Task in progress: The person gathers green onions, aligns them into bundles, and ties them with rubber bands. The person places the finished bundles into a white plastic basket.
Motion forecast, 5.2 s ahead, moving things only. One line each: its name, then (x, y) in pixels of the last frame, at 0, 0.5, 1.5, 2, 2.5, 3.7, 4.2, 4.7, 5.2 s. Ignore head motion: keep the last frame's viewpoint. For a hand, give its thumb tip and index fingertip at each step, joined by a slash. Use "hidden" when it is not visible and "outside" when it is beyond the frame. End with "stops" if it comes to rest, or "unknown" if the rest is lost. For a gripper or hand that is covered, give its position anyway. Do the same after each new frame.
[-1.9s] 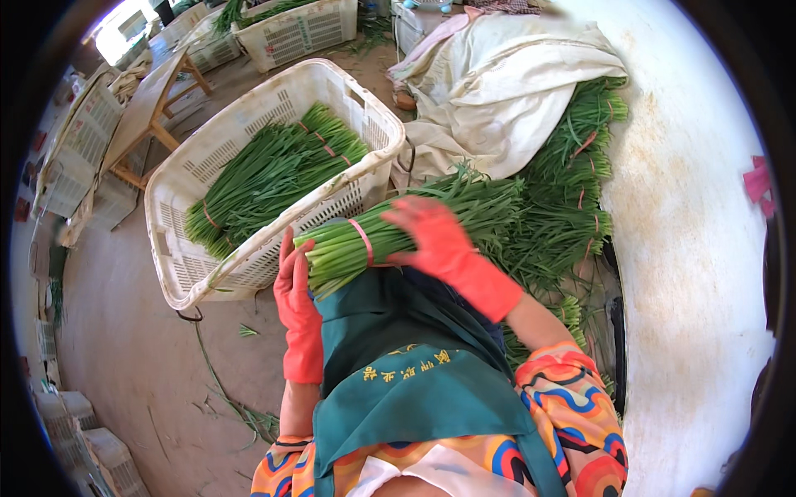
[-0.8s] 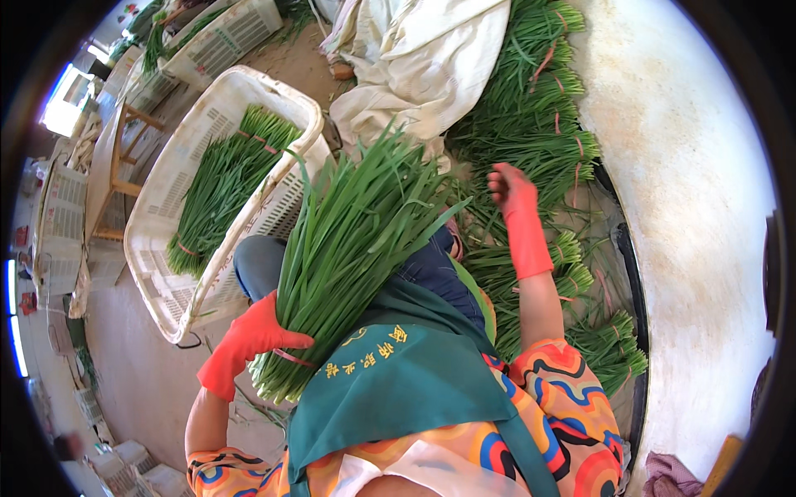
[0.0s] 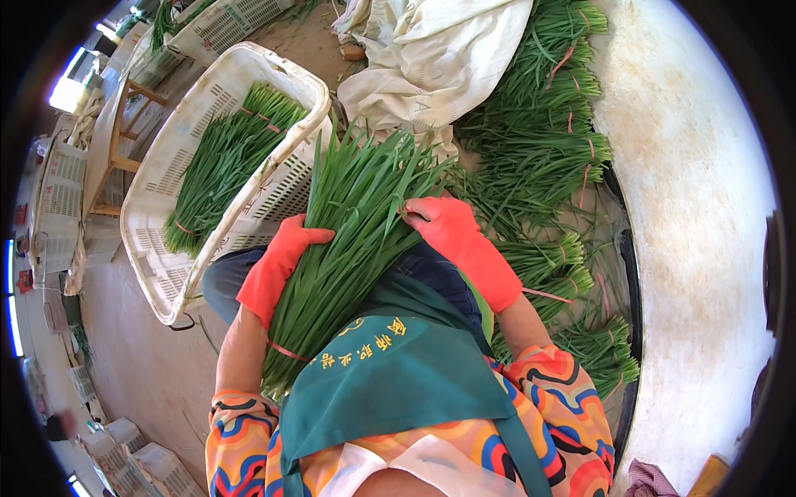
bundle of green onions with pink tie: (338, 248) (346, 243) (337, 246) (330, 258) (339, 247) (359, 226) stops
left hand: (332, 234)/(334, 222) (329, 232)/(331, 219) (325, 232)/(328, 218) (326, 231)/(324, 215) (322, 214)/(328, 198) (352, 219)/(308, 174) (351, 215)/(304, 175) (345, 214)/(309, 174) (345, 210)/(305, 175)
right hand: (409, 217)/(406, 207) (466, 169)/(464, 163) (410, 200)/(402, 195) (348, 206)/(368, 194) (442, 140)/(434, 148) (479, 170)/(483, 160) (401, 175)/(397, 167) (456, 176)/(454, 160) (414, 199)/(415, 198)

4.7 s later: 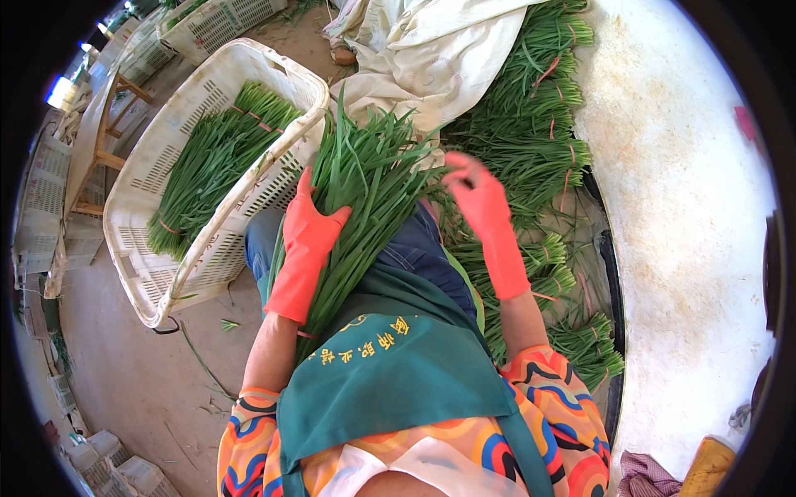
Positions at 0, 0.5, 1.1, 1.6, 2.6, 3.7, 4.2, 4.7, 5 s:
bundle of green onions with pink tie: (357, 224) (353, 223) (353, 221) (353, 219) (355, 222) (352, 224) (333, 242) (327, 241) (323, 241)
left hand: (342, 211)/(308, 169) (343, 206)/(303, 170) (338, 209)/(304, 169) (341, 210)/(304, 170) (339, 210)/(306, 169) (341, 209)/(303, 171) (296, 236)/(251, 202) (313, 211)/(311, 203) (308, 212)/(303, 201)
right hand: (453, 176)/(452, 161) (412, 197)/(413, 196) (378, 173)/(381, 157) (383, 166)/(384, 160) (442, 171)/(440, 163) (440, 207)/(439, 203) (479, 195)/(483, 182) (358, 257)/(361, 248) (354, 227)/(353, 217)

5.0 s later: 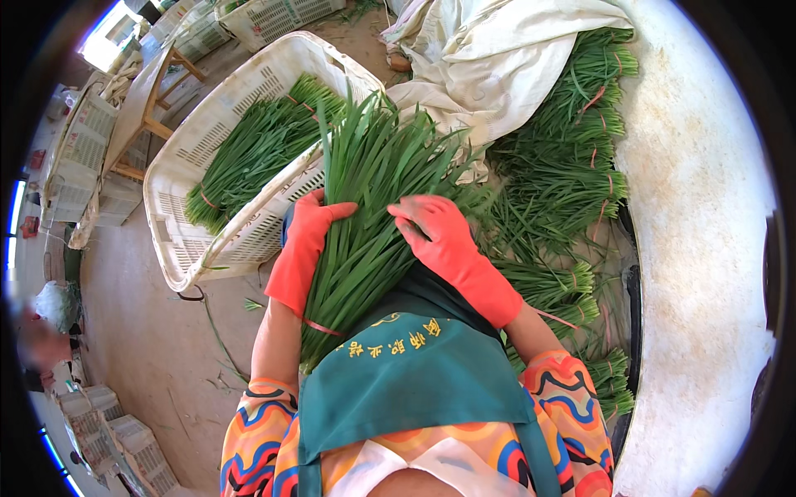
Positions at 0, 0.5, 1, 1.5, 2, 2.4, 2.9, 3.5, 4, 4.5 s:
bundle of green onions with pink tie: (363, 234) (359, 236) (372, 237) (353, 217) (357, 238) (385, 249) (369, 247) (362, 239) stops
left hand: (353, 204)/(348, 194) (333, 198)/(334, 188) (323, 292)/(290, 230) (321, 301)/(284, 239) (284, 322)/(306, 305) (354, 263)/(334, 218) (352, 209)/(350, 200) (343, 203)/(339, 191) stops
right hand: (396, 224)/(396, 214) (393, 224)/(389, 212) (509, 160)/(509, 150) (362, 286)/(357, 282) (464, 133)/(450, 128) (543, 166)/(538, 153) (376, 281)/(372, 263) (381, 212)/(375, 199) (380, 185)/(368, 174) (387, 180)/(388, 174)

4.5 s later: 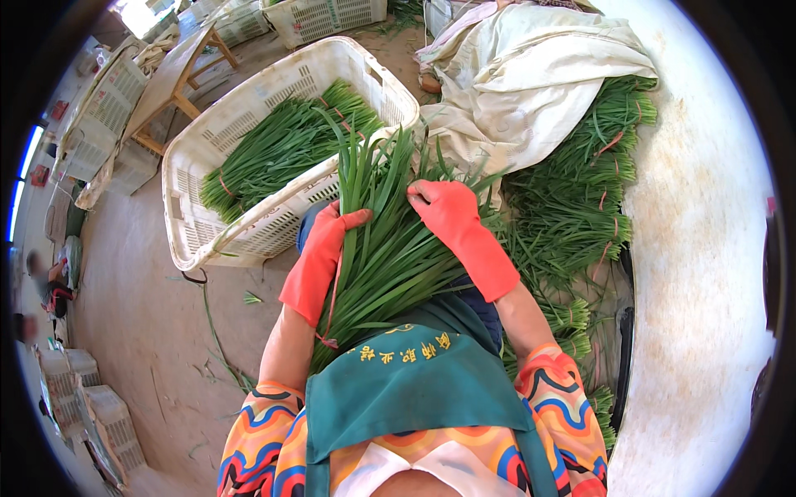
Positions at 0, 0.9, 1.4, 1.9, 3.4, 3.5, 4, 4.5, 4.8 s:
bundle of green onions with pink tie: (379, 248) (385, 249) (385, 252) (386, 250) (362, 267) (354, 255) (367, 246) (383, 227) (380, 230)
left hand: (366, 211)/(367, 199) (374, 210)/(373, 201) (374, 210)/(373, 202) (375, 212)/(373, 200) (272, 289)/(279, 280) (251, 264)/(269, 258) (293, 278)/(279, 249) (294, 271)/(283, 246) (293, 271)/(280, 251)
right hand: (411, 195)/(413, 191) (457, 159)/(458, 155) (427, 179)/(428, 173) (466, 133)/(476, 123) (338, 289)/(322, 275) (329, 262)/(315, 252) (318, 259)/(303, 260) (311, 251)/(304, 246) (314, 247)/(294, 230)

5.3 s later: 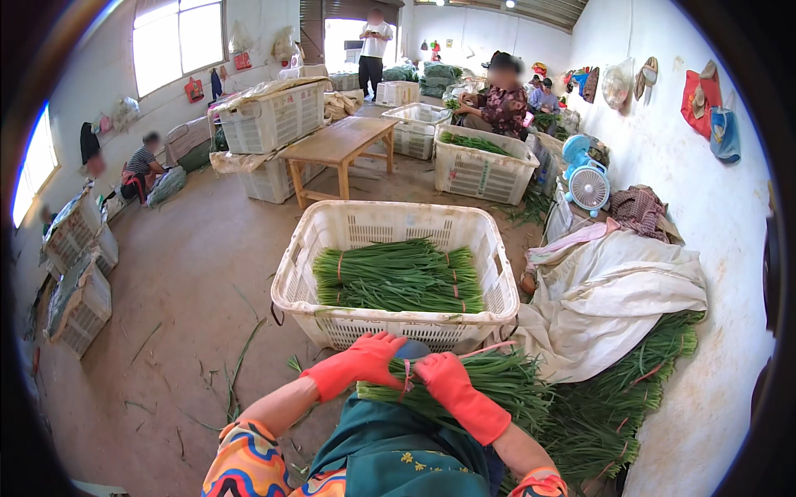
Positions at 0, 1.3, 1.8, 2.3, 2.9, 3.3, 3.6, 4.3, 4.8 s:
bundle of green onions with pink tie: (454, 388) (470, 387) (468, 392) (469, 410) (450, 423) (450, 421) (442, 424) (455, 423) (439, 411)
left hand: (401, 391)/(404, 336) (424, 401)/(428, 369) (423, 423)/(429, 384) (450, 393)/(481, 383) (362, 348)/(360, 332) (392, 352)/(393, 352) (383, 355)/(377, 340) (385, 349)/(390, 355) (372, 342)/(376, 339)
right hand: (415, 372)/(418, 367) (435, 382)/(433, 396) (431, 436)/(429, 445) (464, 356)/(458, 363) (582, 393)/(588, 382) (395, 385)/(409, 361) (421, 396)/(435, 376) (518, 431)/(524, 438) (433, 362)/(437, 337)

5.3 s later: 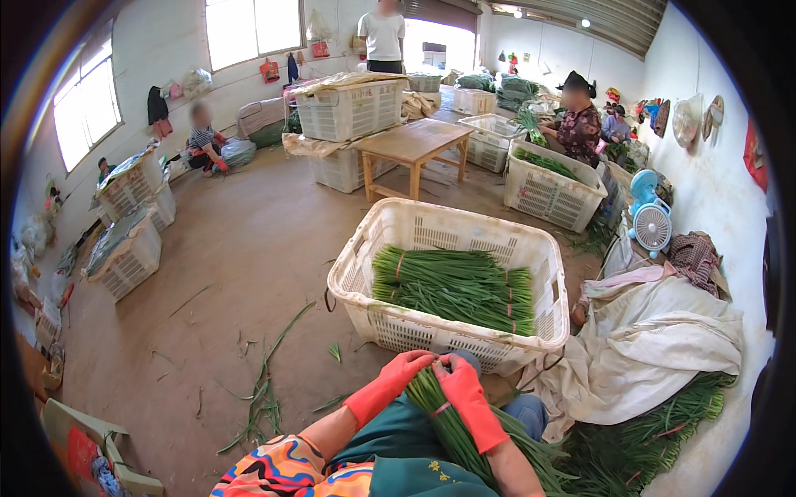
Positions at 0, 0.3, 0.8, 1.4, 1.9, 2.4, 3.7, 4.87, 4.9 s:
bundle of green onions with pink tie: (463, 429) (467, 433) (468, 427) (497, 396) (501, 412) (506, 414) stops
left hand: (431, 356)/(437, 356) (427, 358)/(428, 360) (400, 353)/(409, 356) (484, 367)/(485, 334) (504, 381)/(503, 351) (512, 389)/(508, 353) (514, 389)/(503, 354) (517, 389)/(513, 352) (515, 388)/(511, 352)
right hand: (435, 363)/(440, 362) (430, 364)/(436, 362) (441, 410)/(475, 364) (480, 406)/(537, 342) (505, 337)/(532, 288) (516, 350)/(529, 309) unknown

